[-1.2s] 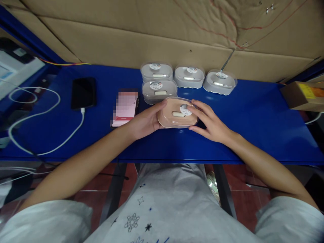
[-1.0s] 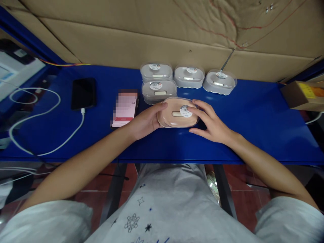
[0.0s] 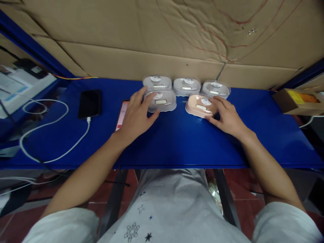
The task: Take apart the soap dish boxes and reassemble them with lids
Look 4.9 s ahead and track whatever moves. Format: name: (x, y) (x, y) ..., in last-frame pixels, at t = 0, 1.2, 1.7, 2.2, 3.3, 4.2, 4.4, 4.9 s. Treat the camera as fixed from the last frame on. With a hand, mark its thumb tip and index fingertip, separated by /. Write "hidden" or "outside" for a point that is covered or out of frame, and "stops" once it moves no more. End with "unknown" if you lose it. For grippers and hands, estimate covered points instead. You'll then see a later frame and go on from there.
gray slotted soap tray: (162, 103) (179, 127) (179, 128) (183, 125) (185, 127) (189, 113) (188, 115) (160, 104)
clear lid with sticker: (161, 97) (166, 105) (167, 109) (158, 104) (158, 104) (158, 104) (158, 104) (169, 112)
cream soap dish base: (161, 102) (179, 127) (180, 128) (183, 137) (170, 101) (168, 116) (169, 119) (160, 106)
left hand: (159, 112)/(160, 95) (167, 114)/(161, 100) (165, 116)/(161, 103) (176, 142)/(179, 113) (155, 116)/(150, 96) (169, 121)/(173, 104) (168, 125)/(174, 105) (149, 101)/(149, 100)
right hand: (206, 118)/(208, 100) (189, 137)/(184, 119) (190, 139)/(183, 133) (195, 129)/(192, 126) (190, 142)/(190, 136) (194, 132)/(190, 123) (191, 134)/(185, 126) (189, 137)/(183, 124)

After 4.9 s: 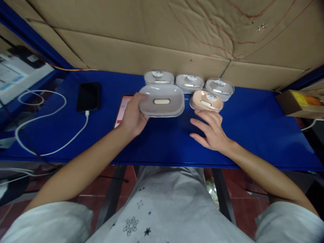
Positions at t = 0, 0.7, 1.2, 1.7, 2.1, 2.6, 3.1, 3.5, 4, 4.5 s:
gray slotted soap tray: (161, 101) (160, 101) (169, 110) (178, 119) (178, 120) (181, 117) (185, 122) (177, 119) (172, 112) (167, 106)
clear lid with sticker: (170, 109) (182, 120) (192, 102) (179, 116) (179, 119) (182, 124) (185, 126) (177, 111) (171, 106) (166, 101)
cream soap dish base: (161, 102) (159, 101) (169, 111) (177, 119) hidden hidden hidden (177, 118) (172, 111) (167, 105)
left hand: (151, 96)/(151, 95) (149, 94)/(149, 92) (156, 93)/(164, 100) (166, 100)/(176, 106) (175, 118)/(174, 104) (175, 136)/(177, 109) (174, 126)/(176, 111) (167, 104)/(172, 108) unknown
right hand: (189, 135)/(184, 122) (188, 135)/(186, 119) (200, 121)/(198, 103) (189, 135)/(186, 114) (189, 135)/(187, 116) (190, 135)/(197, 106) (202, 127)/(196, 105) (190, 133)/(191, 107) (195, 122)/(193, 108) (210, 111)/(205, 100)

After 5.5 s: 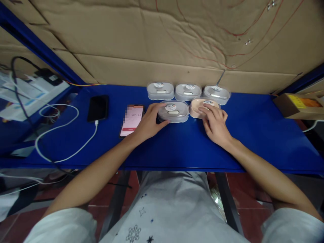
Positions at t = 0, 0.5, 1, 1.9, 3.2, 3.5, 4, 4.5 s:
gray slotted soap tray: (160, 92) (160, 92) (163, 93) (165, 148) (168, 149) (170, 148) (173, 150) (177, 144)
clear lid with sticker: (160, 87) (160, 87) (163, 88) (165, 144) (175, 126) stops
cream soap dish base: (161, 92) (161, 92) (163, 93) (166, 147) (168, 151) (173, 165) (180, 170) (162, 157)
left hand: (168, 121)/(166, 105) (162, 101)/(162, 85) (161, 102)/(158, 86) (163, 161)/(157, 141) (171, 168)/(161, 136) (168, 170)/(157, 135) (159, 164)/(159, 162) (161, 170)/(165, 163)
right hand: (205, 120)/(198, 110) (201, 121)/(196, 111) (198, 124)/(192, 114) (181, 138)/(175, 120) (177, 169)/(168, 155) (181, 163)/(176, 152) (179, 162)/(180, 151) (189, 157)/(190, 147)

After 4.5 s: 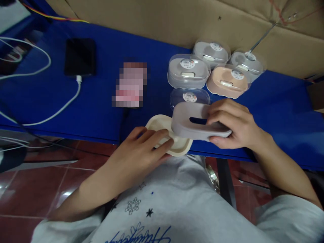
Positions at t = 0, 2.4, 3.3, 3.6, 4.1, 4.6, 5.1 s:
gray slotted soap tray: (199, 122) (196, 135) (179, 131) (174, 126) (173, 124) (152, 111) (172, 128)
clear lid with sticker: (190, 98) (190, 98) (190, 98) (190, 98) (190, 98) (197, 109) (203, 96)
cream soap dish base: (168, 135) (139, 107) (179, 130) (175, 126) (173, 124) (153, 111) (172, 127)
left hand: (166, 150)/(172, 142) (119, 111)/(141, 88) (166, 133)/(171, 112) (152, 117)/(171, 117) (152, 113)/(164, 112) (121, 98)/(136, 96) (148, 109)/(164, 115)
right hand: (209, 141)/(208, 129) (193, 160)/(186, 133) (188, 150)/(176, 148) (191, 137)/(177, 135) (189, 140)/(175, 132) (193, 125)/(192, 106) (220, 114)/(210, 87)

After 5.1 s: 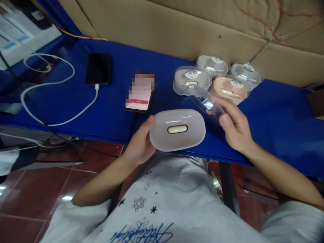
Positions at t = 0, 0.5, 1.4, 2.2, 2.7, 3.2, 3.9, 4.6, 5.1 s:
gray slotted soap tray: (192, 83) (192, 83) (192, 83) (192, 83) (194, 88) (188, 127) (183, 132) (192, 109) (193, 107)
clear lid with sticker: (192, 76) (192, 76) (192, 76) (192, 76) (194, 81) (188, 116) (195, 85) stops
cream soap dish base: (191, 83) (191, 83) (191, 83) (191, 83) (194, 87) (187, 127) (181, 134) (175, 138) (168, 131)
gray slotted soap tray: (177, 130) (179, 133) (182, 127) (177, 60) stops
clear lid with sticker: (204, 103) (181, 131) (184, 123) (178, 52) stops
cream soap dish base: (177, 130) (177, 133) (180, 126) (178, 61) stops
left hand: (156, 113)/(169, 119) (156, 113)/(175, 118) (168, 126)/(163, 109) (171, 51)/(171, 47) (188, 100)/(190, 77) (176, 141)/(175, 108) (175, 148)/(167, 114) (168, 152)/(166, 126) (160, 130)/(161, 117)
right hand: (220, 118)/(210, 95) (190, 154)/(183, 133) (192, 144)/(186, 126) (205, 114)/(205, 94) (204, 115)/(203, 96) (199, 133)/(193, 110) (189, 154)/(181, 136) (195, 126)/(189, 114) (197, 122)/(191, 112)

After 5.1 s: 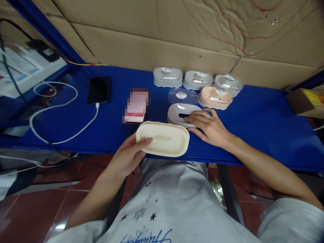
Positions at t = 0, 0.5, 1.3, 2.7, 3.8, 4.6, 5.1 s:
peach soap dish: (215, 99) (215, 99) (215, 99) (215, 99) (215, 99) (204, 140) (196, 145)
clear lid with sticker: (217, 94) (217, 94) (217, 94) (217, 94) (217, 94) (207, 127) (209, 106)
gray slotted soap tray: (184, 115) (176, 124) (168, 125) (172, 127) (171, 108) stops
clear lid with sticker: (183, 97) (183, 97) (183, 101) (172, 124) (171, 102) stops
cream soap dish base: (163, 139) (167, 138) (167, 125) (171, 127) (172, 107) stops
left hand: (155, 138)/(155, 127) (154, 120)/(168, 119) (145, 116)/(159, 113) (154, 121)/(165, 115) (173, 150)/(167, 129) (185, 159)/(191, 139) (188, 159)/(184, 151)
right hand: (189, 129)/(183, 120) (185, 143)/(175, 131) (188, 123)/(187, 104) (182, 146)/(173, 123) (180, 122)/(175, 96) (213, 140)/(203, 123) (212, 117)/(209, 106)

